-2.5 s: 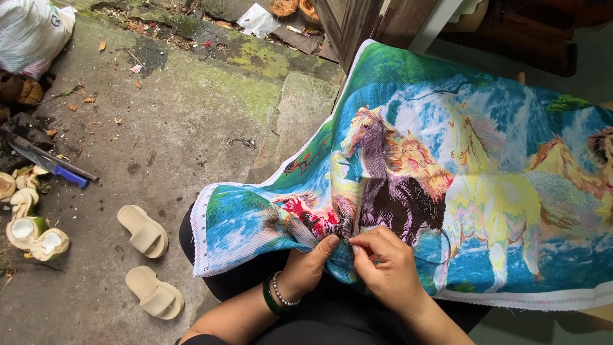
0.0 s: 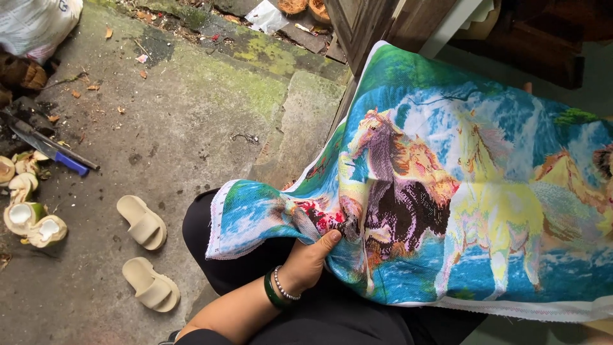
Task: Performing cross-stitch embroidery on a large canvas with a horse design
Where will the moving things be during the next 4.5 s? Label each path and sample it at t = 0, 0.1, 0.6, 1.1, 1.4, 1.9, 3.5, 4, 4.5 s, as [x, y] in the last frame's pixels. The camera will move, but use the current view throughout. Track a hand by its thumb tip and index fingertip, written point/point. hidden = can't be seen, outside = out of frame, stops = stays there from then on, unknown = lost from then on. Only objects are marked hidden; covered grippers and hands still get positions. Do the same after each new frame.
embroidery needle with dark thread: hidden [475, 247] [347, 237] [347, 236] [346, 235] [346, 236] [337, 224] hidden hidden

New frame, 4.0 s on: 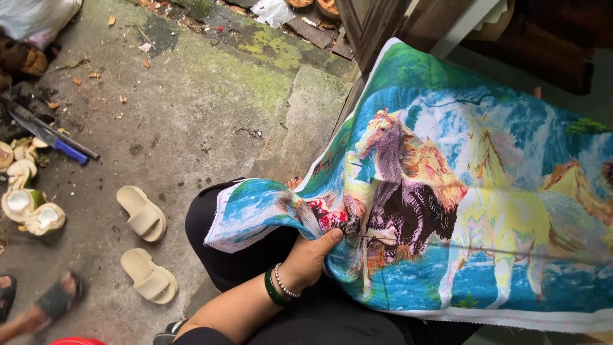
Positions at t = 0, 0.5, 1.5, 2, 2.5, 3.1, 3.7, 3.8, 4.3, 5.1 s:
embroidery needle with dark thread: hidden hidden [353, 236] [352, 235] [351, 234] [349, 233] [349, 231] [349, 232] [348, 231] [333, 267]

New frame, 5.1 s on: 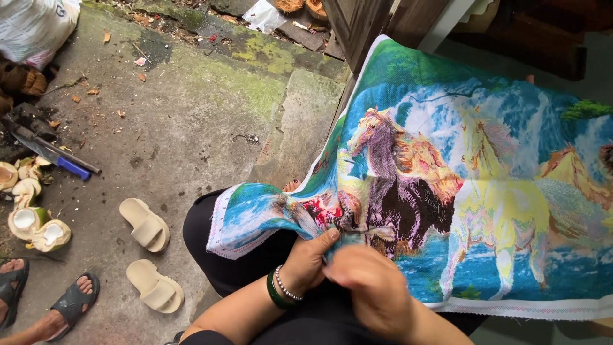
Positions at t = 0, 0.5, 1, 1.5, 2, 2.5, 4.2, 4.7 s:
embroidery needle with dark thread: [326, 265] [331, 251] [336, 240] [339, 230] [341, 229] [342, 230] [338, 241] [340, 244]
left hand: [334, 234]/[341, 217] [326, 222]/[330, 206] [330, 230]/[327, 205] [328, 231]/[324, 207] [330, 232]/[325, 207] [330, 233]/[325, 207] [338, 241]/[334, 211] [333, 228]/[331, 206]

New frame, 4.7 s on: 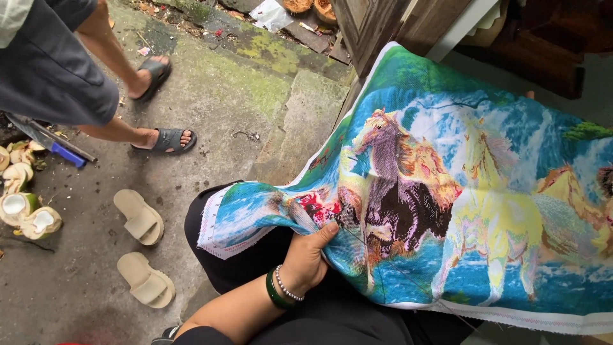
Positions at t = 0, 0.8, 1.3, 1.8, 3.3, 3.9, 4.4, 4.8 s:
embroidery needle with dark thread: [344, 244] [345, 248] [347, 230] [347, 230] [341, 225] stops
left hand: [336, 229]/[335, 206] [337, 240]/[337, 214] [338, 240]/[337, 212] [339, 240]/[338, 213] [341, 241]/[336, 209] [341, 242]/[340, 213] [342, 243]/[343, 218] [342, 243]/[343, 217]

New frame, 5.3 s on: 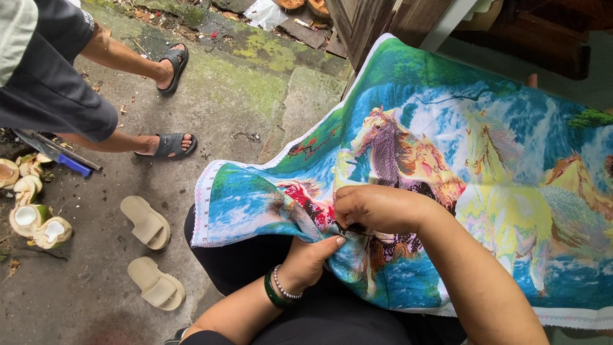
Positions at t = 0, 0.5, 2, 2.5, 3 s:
left hand: [340, 243]/[340, 216] [340, 243]/[339, 214] [332, 225]/[334, 206] [333, 227]/[329, 203] [338, 235]/[330, 204]

